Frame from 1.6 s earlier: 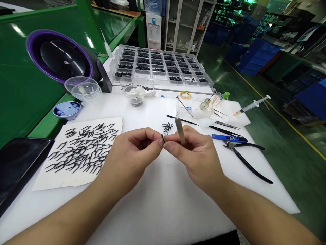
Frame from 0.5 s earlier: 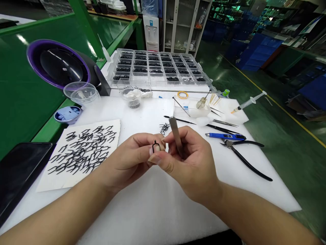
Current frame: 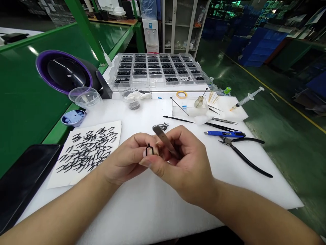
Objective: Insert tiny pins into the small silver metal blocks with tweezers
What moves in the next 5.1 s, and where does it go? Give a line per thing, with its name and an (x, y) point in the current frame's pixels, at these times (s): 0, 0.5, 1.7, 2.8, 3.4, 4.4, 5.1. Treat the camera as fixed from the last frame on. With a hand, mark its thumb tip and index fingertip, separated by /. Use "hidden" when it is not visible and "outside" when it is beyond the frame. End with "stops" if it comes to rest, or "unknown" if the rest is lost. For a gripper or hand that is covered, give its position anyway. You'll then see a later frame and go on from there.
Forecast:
metal tweezers: (167, 142) (178, 129) (199, 121) (190, 140) (190, 143) stops
black U-shaped clip: (149, 149) (149, 139) (142, 152) stops
small silver metal block: (150, 152) (157, 145) (157, 145) (157, 145) (157, 145) (157, 146) (157, 148)
left hand: (163, 153)/(152, 157) (146, 144)/(146, 145) (101, 142)/(101, 147) (153, 152)/(159, 155) (147, 153)/(149, 155) (153, 149)/(159, 145) (154, 151)/(160, 148)
right hand: (138, 169)/(161, 153) (167, 135)/(167, 139) (180, 120)/(178, 129) (184, 157)/(176, 158) (184, 158)/(175, 160) stops

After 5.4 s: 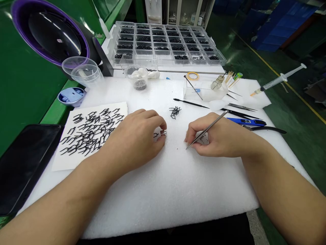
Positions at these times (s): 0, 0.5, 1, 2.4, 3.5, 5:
metal tweezers: (206, 130) (233, 119) (232, 123) (206, 134) (203, 135) (216, 126)
small silver metal block: (164, 133) (173, 131) (173, 132) (167, 127) (168, 129) (172, 137)
left hand: (164, 135)/(164, 133) (175, 135)/(177, 132) (176, 136)/(178, 132) (169, 129)/(170, 125) (169, 128)/(171, 126) (176, 140)/(176, 138)
right hand: (197, 145)/(190, 148) (190, 132)/(191, 130) (189, 131)/(189, 133) (190, 145)/(183, 148) (189, 146)/(182, 150) (186, 136)/(181, 137)

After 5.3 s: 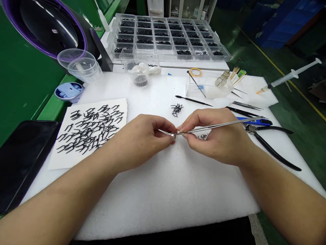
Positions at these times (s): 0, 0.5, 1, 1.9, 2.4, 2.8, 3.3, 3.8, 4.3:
metal tweezers: (222, 125) (222, 125) (222, 125) (212, 120) (211, 119) (210, 119) (210, 119) (208, 120) (221, 120)
right hand: (188, 134)/(182, 135) (188, 134)/(182, 135) (189, 134)/(184, 137) (193, 130)/(188, 130) (192, 130)/(187, 130) stops

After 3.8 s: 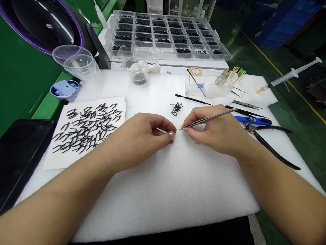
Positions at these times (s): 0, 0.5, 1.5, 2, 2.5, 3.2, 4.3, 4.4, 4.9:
metal tweezers: (208, 119) (221, 119) (219, 124) (221, 133) (214, 119) (212, 119) (221, 116) (228, 118) (224, 124)
left hand: (171, 136)/(174, 134) (172, 136)/(175, 135) (174, 137)/(175, 135) (174, 137)/(177, 135) (169, 136)/(174, 135) (170, 137)/(174, 135) (176, 138)/(175, 134) (177, 139)/(175, 135) (176, 141)/(175, 136)
right hand: (190, 129)/(185, 130) (189, 130)/(185, 131) (186, 133)/(182, 136) (186, 136)/(182, 139) (194, 129)/(188, 130) (194, 130)/(187, 130) (193, 128)/(189, 128) (192, 130)/(189, 132) (186, 134)/(183, 136)

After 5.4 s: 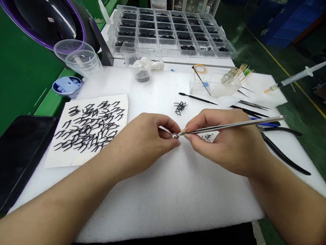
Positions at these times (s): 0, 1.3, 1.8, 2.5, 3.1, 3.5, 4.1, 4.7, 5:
metal tweezers: (232, 125) (232, 129) (216, 135) (214, 138) (218, 125) (215, 126) (216, 130) stops
left hand: (181, 142)/(179, 137) (175, 136)/(176, 133) (176, 136)/(176, 134) (174, 136)/(176, 133) (174, 142)/(176, 136) (177, 141)/(177, 136) stops
right hand: (191, 135)/(188, 136) (196, 141)/(191, 143) (194, 146)/(187, 150) (194, 146)/(187, 150) (192, 139)/(187, 140) (193, 138)/(187, 141) (197, 142)/(190, 145) stops

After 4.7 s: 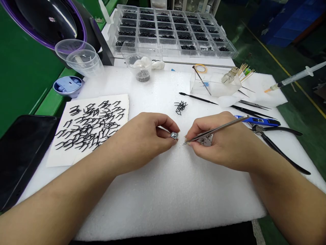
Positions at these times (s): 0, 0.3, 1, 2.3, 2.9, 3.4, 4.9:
metal tweezers: (216, 130) (216, 129) (220, 126) (219, 182) (218, 179) (219, 174) (231, 175)
left hand: (177, 141)/(176, 136) (178, 141)/(177, 136) (179, 140)/(177, 136) (177, 139)/(175, 135) (176, 141)/(176, 136) (176, 140)/(176, 136) (178, 142)/(182, 143)
right hand: (197, 142)/(190, 145) (197, 142)/(190, 146) (196, 140)/(190, 142) (194, 164)/(187, 161) (192, 159)/(185, 159) (193, 158)/(186, 158) (194, 154)/(188, 153)

